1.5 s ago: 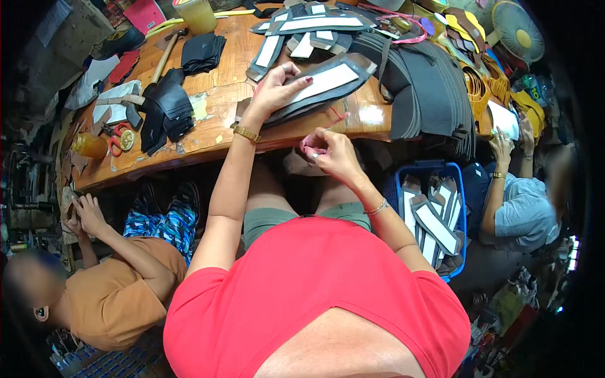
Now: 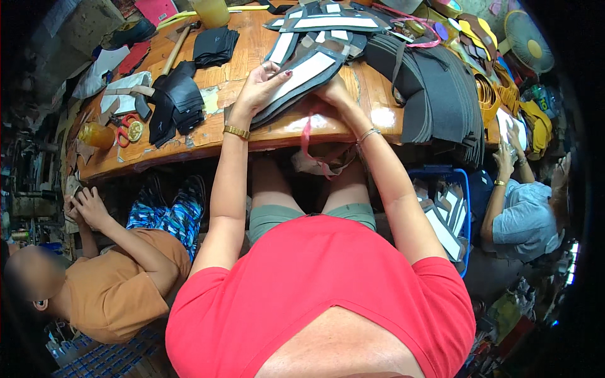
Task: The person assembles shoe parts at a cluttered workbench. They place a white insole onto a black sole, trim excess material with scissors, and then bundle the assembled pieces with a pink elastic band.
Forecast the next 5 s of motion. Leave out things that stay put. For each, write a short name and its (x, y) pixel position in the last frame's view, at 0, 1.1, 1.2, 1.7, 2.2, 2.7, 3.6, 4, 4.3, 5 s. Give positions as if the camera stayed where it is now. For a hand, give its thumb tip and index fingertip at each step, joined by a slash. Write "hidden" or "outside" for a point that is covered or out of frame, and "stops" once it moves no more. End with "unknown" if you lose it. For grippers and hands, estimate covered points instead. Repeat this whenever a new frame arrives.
stack of black shoe pieces with white strips: (299, 81) (300, 106) (300, 106) (296, 109) (297, 106) (293, 109) (292, 106) (291, 106) (291, 106) (306, 104)
pink tying band: (307, 128) (287, 86) (287, 85) (286, 78) stops
left hand: (290, 74)/(284, 73) (277, 86)/(283, 77) (276, 84)/(279, 79) (275, 66)/(275, 61) (284, 82)/(283, 56) (259, 136)/(269, 100) (263, 130)/(258, 94) (228, 87)/(218, 84) (228, 69)/(220, 66) (296, 124)/(288, 85)
right hand: (302, 81)/(305, 67) (340, 96)/(344, 87) (341, 97)/(344, 89) (335, 99)/(339, 90) (335, 96)/(343, 85) (327, 129)/(323, 91) (326, 116)/(322, 87) (325, 114)/(326, 83) (354, 107)/(362, 93) (369, 133)/(372, 122)

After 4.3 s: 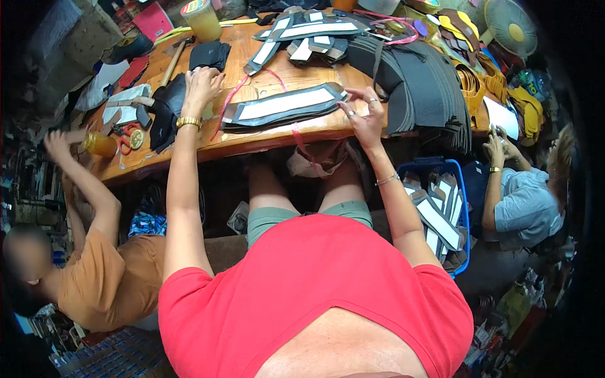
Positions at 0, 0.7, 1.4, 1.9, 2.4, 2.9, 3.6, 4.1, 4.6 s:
pink tying band: (279, 78) (279, 78) (273, 71) (273, 62) (286, 71) stops
single dark gray shoe piece: hidden hidden hidden hidden hidden (434, 92) (428, 84) (404, 73) (337, 89)
left hand: (224, 77)/(217, 75) (288, 125)/(279, 89) (297, 120)/(292, 92) (296, 122)/(293, 95) (296, 123)/(292, 89) (297, 126)/(296, 96) (305, 127)/(304, 104) (361, 84)/(372, 83) (344, 110)/(351, 84)
right hand: (340, 105)/(347, 91) (355, 127)/(357, 116) (277, 67)/(275, 68) (274, 56)/(271, 55) (351, 93)/(352, 88) (425, 87)/(443, 82) (425, 77)/(432, 71) (414, 95)/(409, 79) (343, 132)/(356, 103)

